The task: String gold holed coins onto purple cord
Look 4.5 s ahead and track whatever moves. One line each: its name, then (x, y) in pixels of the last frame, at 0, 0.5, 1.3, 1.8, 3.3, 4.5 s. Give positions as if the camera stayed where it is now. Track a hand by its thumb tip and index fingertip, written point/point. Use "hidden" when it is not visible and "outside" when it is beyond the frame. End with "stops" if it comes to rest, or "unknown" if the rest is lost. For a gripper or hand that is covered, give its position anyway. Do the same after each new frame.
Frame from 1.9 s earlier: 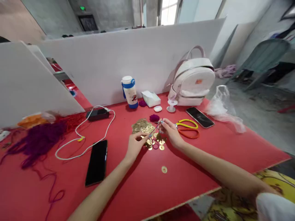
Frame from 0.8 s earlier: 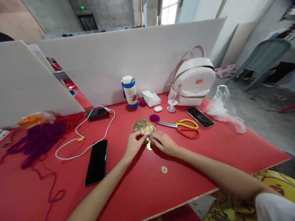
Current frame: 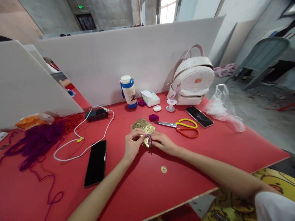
purple cord with gold coin: (149, 138) (153, 145) (148, 136) (149, 140) (151, 137) (151, 136)
left hand: (147, 134)/(147, 137) (153, 140)/(152, 143) (148, 134)/(147, 135) (148, 137)/(149, 138) (149, 138)/(151, 138) (148, 137)/(149, 136)
right hand: (149, 142)/(152, 147) (154, 130)/(158, 138) (146, 144)/(148, 147) (152, 139)/(151, 143) (152, 135)/(151, 136) (155, 128)/(157, 132)

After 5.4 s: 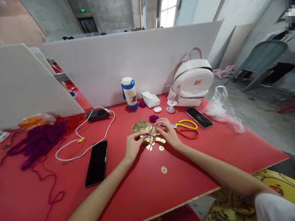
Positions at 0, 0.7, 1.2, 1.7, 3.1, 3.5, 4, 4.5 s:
left hand: (147, 136)/(147, 134) (150, 138)/(151, 136) (149, 137)/(149, 137) (150, 138)/(146, 138) (146, 134)/(146, 135) (144, 132)/(144, 133) (148, 138)/(149, 140) (144, 133)/(145, 135)
right hand: (156, 128)/(155, 125) (150, 140)/(151, 142) (151, 139)/(148, 134) (155, 130)/(158, 137) (151, 138)/(149, 137) (145, 137)/(145, 139) (150, 132)/(148, 135) (147, 136)/(150, 140)

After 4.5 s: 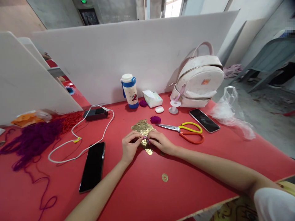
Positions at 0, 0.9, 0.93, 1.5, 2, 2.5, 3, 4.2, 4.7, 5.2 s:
right hand: (148, 139)/(150, 144) (152, 133)/(149, 129) (153, 134)/(149, 130) (144, 143)/(148, 148) (149, 139)/(149, 142) (150, 138)/(149, 140) (151, 133)/(151, 137) (150, 138)/(149, 137) stops

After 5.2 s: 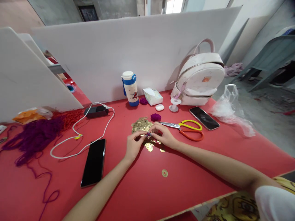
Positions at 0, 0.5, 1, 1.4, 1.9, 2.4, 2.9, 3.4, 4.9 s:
purple cord with gold coin: (148, 134) (150, 133) (147, 133) (151, 135) (154, 136) (150, 133) (152, 136) (151, 137) (147, 134)
left hand: (147, 135)/(148, 134) (146, 135)/(147, 133) (145, 134)/(145, 131) (150, 136)/(150, 134) (153, 138)/(154, 136) (147, 134)/(144, 132) (149, 137)/(149, 134) (150, 137)/(148, 135) (147, 133)/(146, 134)
right hand: (150, 133)/(150, 134) (159, 123)/(161, 131) (147, 137)/(147, 135) (146, 142)/(146, 141) (147, 141)/(144, 135) (153, 130)/(149, 135) (157, 130)/(155, 139) (159, 127)/(159, 137) (147, 141)/(147, 139)

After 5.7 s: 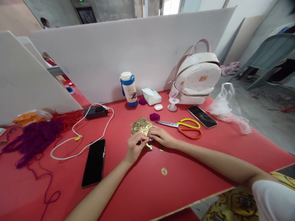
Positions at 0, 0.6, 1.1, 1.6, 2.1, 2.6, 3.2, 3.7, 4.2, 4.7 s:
left hand: (150, 139)/(149, 142) (149, 137)/(149, 140) (145, 132)/(144, 134) (147, 134)/(147, 135) (146, 134)/(147, 134) (147, 135)/(149, 134) stops
right hand: (149, 136)/(150, 141) (153, 129)/(155, 134) (155, 128)/(152, 128) (146, 140)/(147, 145) (151, 134)/(149, 137) (152, 129)/(153, 134) (151, 134)/(151, 138) (152, 131)/(150, 132) (150, 134)/(149, 134) (150, 133)/(149, 134)

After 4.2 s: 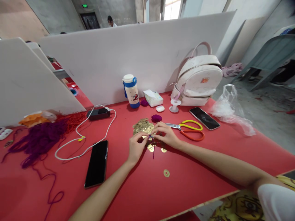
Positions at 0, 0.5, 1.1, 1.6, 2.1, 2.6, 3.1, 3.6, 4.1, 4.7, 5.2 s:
right hand: (152, 135)/(151, 135) (152, 134)/(151, 136) (153, 136)/(153, 138) (153, 139)/(153, 139) (153, 134)/(153, 136) (152, 135)/(151, 135) (154, 133)/(153, 133) (154, 131)/(155, 132) (151, 138)/(150, 140) (150, 141)/(150, 143) (156, 128)/(155, 135)

